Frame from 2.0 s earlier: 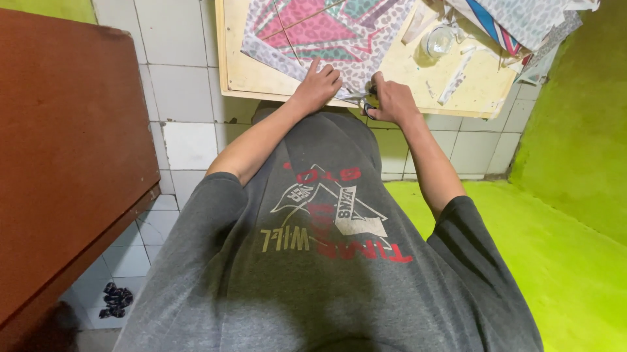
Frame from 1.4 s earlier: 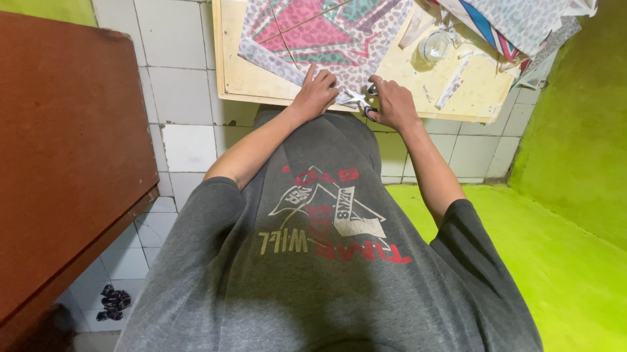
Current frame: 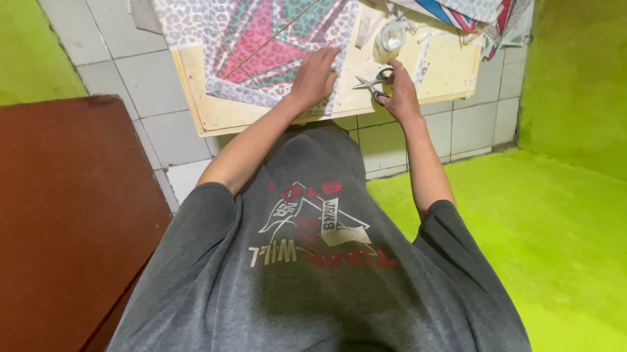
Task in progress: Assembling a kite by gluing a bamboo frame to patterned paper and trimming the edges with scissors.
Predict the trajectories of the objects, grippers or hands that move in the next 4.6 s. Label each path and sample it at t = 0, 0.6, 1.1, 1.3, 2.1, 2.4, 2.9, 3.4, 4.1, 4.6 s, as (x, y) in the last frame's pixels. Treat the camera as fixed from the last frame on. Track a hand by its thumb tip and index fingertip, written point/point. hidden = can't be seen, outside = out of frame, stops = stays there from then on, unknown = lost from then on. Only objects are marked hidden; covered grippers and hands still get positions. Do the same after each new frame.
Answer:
black-handled scissors: (375, 84) (378, 83) (378, 83) (378, 83) (378, 83) (378, 83) (365, 82) (363, 91) (341, 111) (343, 108)
leopard-print paper kite with bamboo frame: (276, 44) (278, 33) (278, 33) (278, 33) (278, 33) (278, 33) (275, 47) (271, 55) stops
left hand: (335, 72)/(341, 49) (387, 55)/outside (383, 48)/(407, 4) (382, 47)/(410, 1) (394, 59)/(414, 4) (362, 54)/(361, 12) (279, 113)/(282, 100) (279, 114)/(283, 99) (297, 107)/(306, 106) (317, 111)/(317, 112)
right hand: (377, 97)/(387, 61) (388, 51)/(402, 31) (383, 54)/(391, 33) (382, 57)/(391, 33) (429, 64)/(420, 45) (438, 70)/(422, 50) (371, 91)/(370, 65) (378, 100)/(375, 72) (334, 119)/(356, 82) (335, 111)/(359, 79)

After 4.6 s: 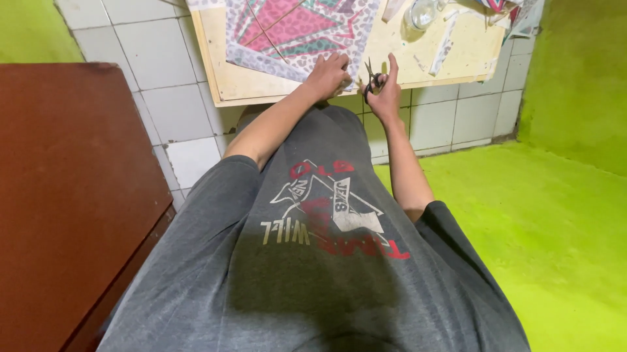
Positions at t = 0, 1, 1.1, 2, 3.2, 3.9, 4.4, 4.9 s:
black-handled scissors: (372, 82) (377, 83) (377, 85) (373, 94) (369, 94) stops
left hand: (339, 86)/(340, 87) (349, 83)/(348, 85) (349, 83)/(347, 85) (352, 83)/(350, 84) (353, 86)/(352, 85) (345, 86)/(348, 86) (349, 87)/(349, 86) (350, 87)/(350, 85)
right hand: (361, 86)/(389, 53) (360, 88)/(392, 53) (362, 92)/(390, 56) (370, 104)/(381, 79) (372, 102)/(375, 76) (366, 103)/(374, 74) (361, 105)/(373, 73) (372, 98)/(373, 73)

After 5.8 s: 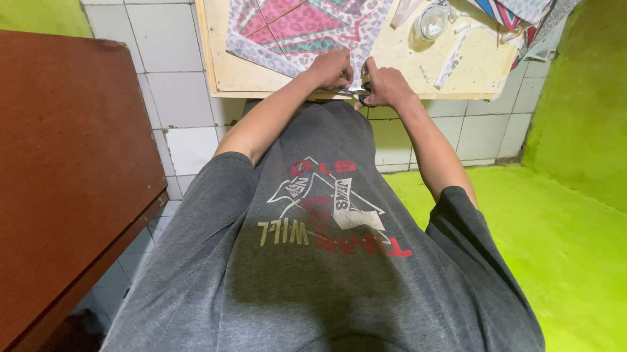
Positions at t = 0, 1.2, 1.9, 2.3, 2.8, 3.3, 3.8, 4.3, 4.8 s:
black-handled scissors: (360, 94) (356, 92) (355, 91) (353, 89) (350, 89) stops
left hand: (349, 89)/(349, 86) (354, 87)/(353, 83) (354, 84)/(353, 83) (355, 81)/(356, 81) (355, 79)/(355, 79) (355, 78)/(356, 77) (354, 78)/(355, 76) (315, 70)/(316, 75) (322, 75)/(318, 78)
right hand: (359, 104)/(367, 73) (350, 108)/(363, 70) (347, 109)/(361, 70) (347, 107)/(359, 70) (353, 94)/(358, 70) (340, 106)/(354, 66) (338, 106)/(352, 63) (341, 111)/(356, 72) (339, 106)/(356, 71)

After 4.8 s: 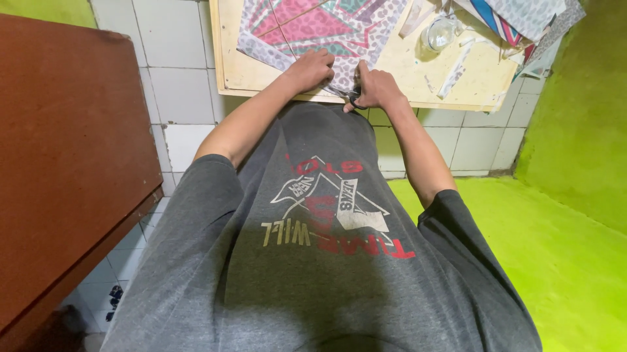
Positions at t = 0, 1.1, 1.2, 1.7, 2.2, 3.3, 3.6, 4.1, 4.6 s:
black-handled scissors: (351, 95) (348, 95) (348, 95) (345, 93) (344, 93) (339, 90) stops
left hand: (327, 79)/(323, 81) (325, 79)/(324, 81) (325, 79)/(323, 81) (324, 78)/(322, 81) (329, 78)/(322, 81) (325, 64)/(330, 65) (310, 71)/(310, 69) (321, 72)/(319, 74) (317, 80)/(318, 76)
right hand: (342, 110)/(361, 77) (337, 111)/(356, 79) (339, 110)/(356, 79) (334, 109)/(353, 77) (339, 103)/(352, 75) (329, 106)/(348, 73) (331, 105)/(346, 73) (328, 106)/(346, 72) (336, 98)/(344, 72)

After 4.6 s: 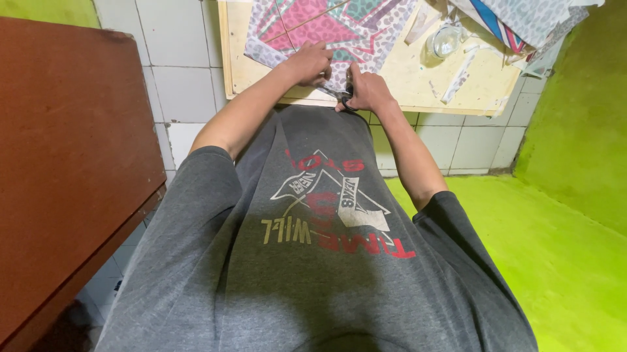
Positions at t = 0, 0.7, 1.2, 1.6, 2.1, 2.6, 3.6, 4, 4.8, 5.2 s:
black-handled scissors: (342, 96) (341, 95) (342, 93) (342, 93) (338, 94) (337, 93) (336, 91) stops
left hand: (325, 85)/(326, 82) (326, 81)/(326, 80) (325, 78)/(324, 80) (321, 77)/(319, 79) (319, 73)/(315, 76) (317, 75)/(316, 77) (317, 77)/(317, 77) (319, 77)/(318, 76) (321, 73)/(317, 75) (320, 72)/(314, 75)
right hand: (344, 103)/(352, 78) (338, 104)/(351, 78) (332, 110)/(351, 76) (333, 111)/(349, 76) (332, 109)/(347, 76) (331, 109)/(347, 76) (333, 103)/(344, 73) (327, 105)/(342, 71) stops

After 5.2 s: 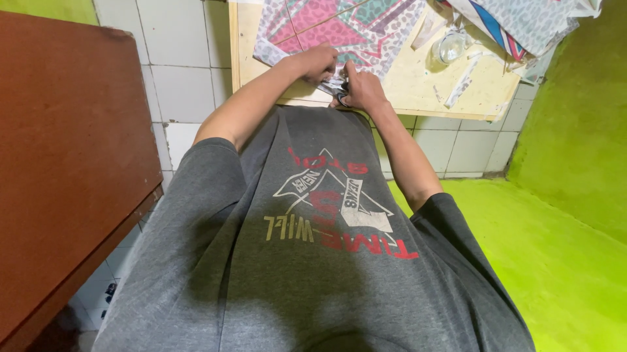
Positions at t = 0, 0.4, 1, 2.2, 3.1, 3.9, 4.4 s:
black-handled scissors: (339, 92) (335, 91) (332, 88) (327, 88) (325, 86) (321, 83) (319, 81)
leopard-print paper kite with bamboo frame: (339, 26) (338, 27) (336, 26) (338, 21) (336, 18) (335, 15) (332, 13)
left hand: (328, 74)/(322, 77) (325, 71)/(317, 72) (325, 73)/(318, 74) (318, 64)/(325, 58) (313, 70)/(322, 68) (310, 67)/(321, 65) (309, 68)/(320, 64)
right hand: (331, 104)/(348, 74) (327, 103)/(344, 68) (324, 100)/(340, 64) (317, 103)/(336, 65) (315, 101)/(331, 57) (312, 99)/(328, 43) (309, 97)/(324, 38)

